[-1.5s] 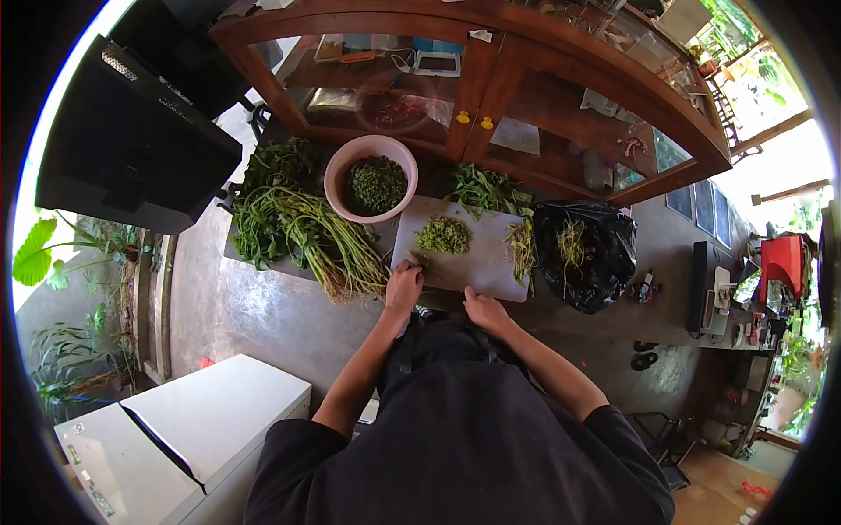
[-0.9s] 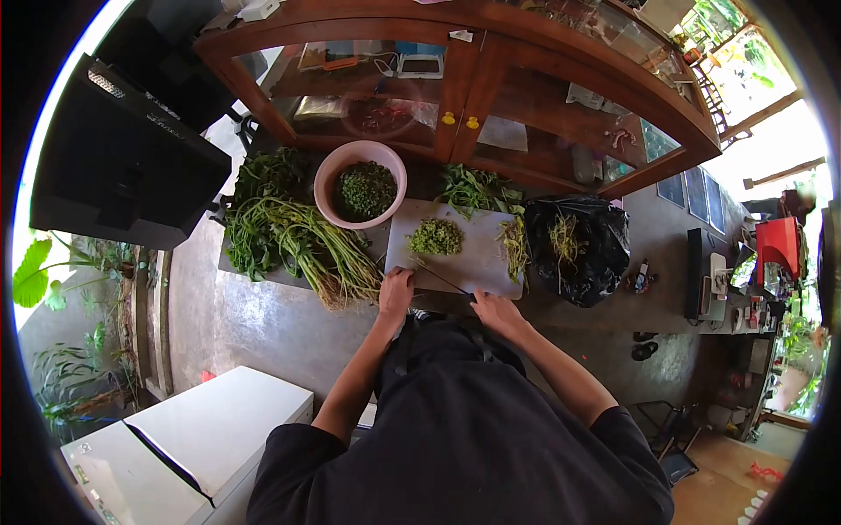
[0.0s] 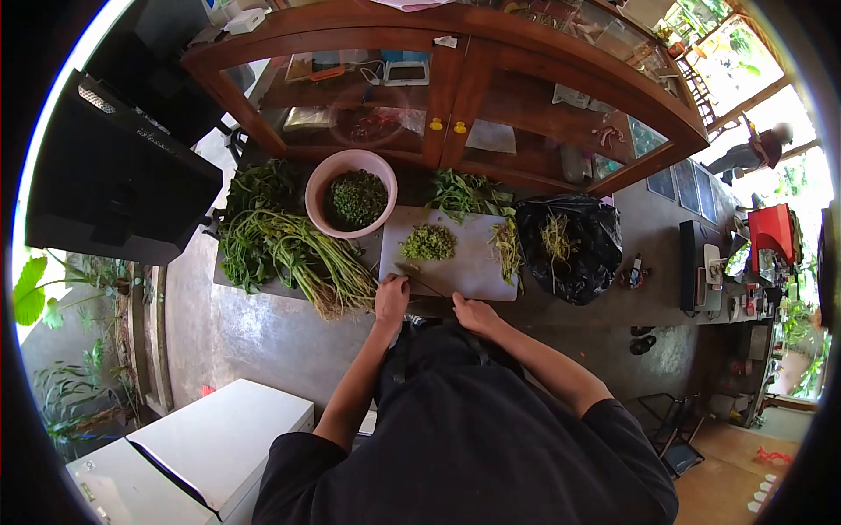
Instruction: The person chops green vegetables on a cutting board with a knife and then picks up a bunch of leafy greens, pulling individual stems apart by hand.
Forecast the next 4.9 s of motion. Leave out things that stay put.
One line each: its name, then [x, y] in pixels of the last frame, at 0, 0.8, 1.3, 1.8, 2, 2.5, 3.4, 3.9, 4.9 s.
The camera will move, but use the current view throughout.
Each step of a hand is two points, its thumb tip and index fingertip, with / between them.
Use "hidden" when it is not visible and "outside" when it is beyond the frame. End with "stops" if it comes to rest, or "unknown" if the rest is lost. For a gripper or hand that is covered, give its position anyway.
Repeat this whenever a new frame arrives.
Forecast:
right hand: [454, 306]/[459, 297] [465, 305]/[470, 299] [469, 306]/[475, 296] [473, 311]/[478, 298] [470, 316]/[476, 307] [467, 312]/[470, 303] [451, 304]/[458, 297] [456, 306]/[462, 298] [463, 307]/[472, 293]

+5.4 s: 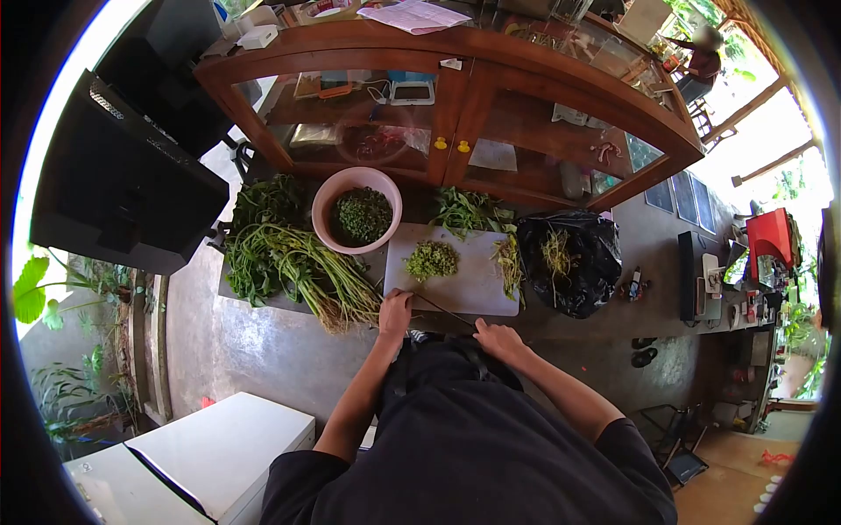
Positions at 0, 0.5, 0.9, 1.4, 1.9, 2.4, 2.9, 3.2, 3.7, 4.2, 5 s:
right hand: [475, 334]/[484, 325] [459, 323]/[465, 314] [464, 323]/[464, 316] [468, 325]/[472, 316] [471, 325]/[475, 316] [472, 328]/[476, 317] [466, 326]/[469, 317] [460, 322]/[465, 312] [465, 322]/[469, 313] [467, 317]/[472, 306] [474, 326]/[479, 316]

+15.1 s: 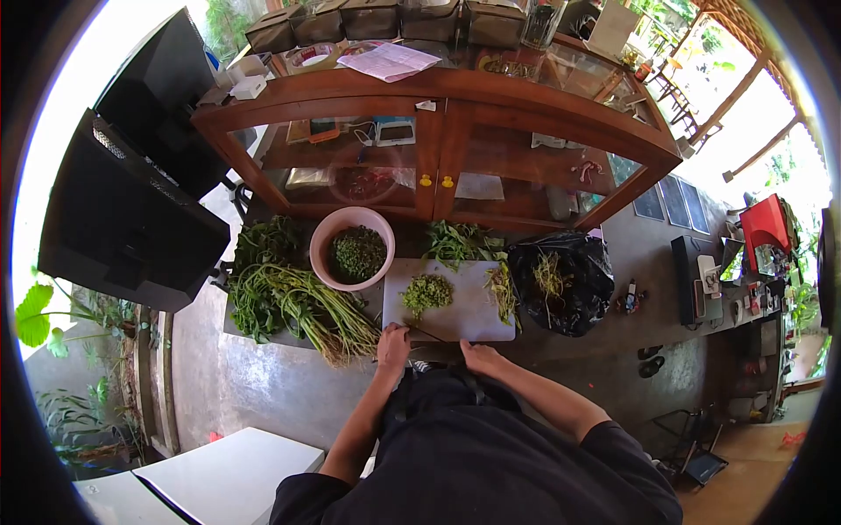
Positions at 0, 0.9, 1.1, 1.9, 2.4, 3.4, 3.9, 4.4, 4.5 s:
kitchen knife: [435, 336] [433, 335] [440, 338] [443, 339] [429, 334] [446, 335] [452, 344] [446, 330] [444, 334]
right hand: [468, 354]/[467, 341] [456, 350]/[463, 340] [465, 350]/[472, 341] [472, 356]/[480, 347] [454, 345]/[460, 338] [475, 349]/[482, 341] [485, 355]/[489, 347] [475, 341]/[481, 333] [474, 346]/[480, 337]

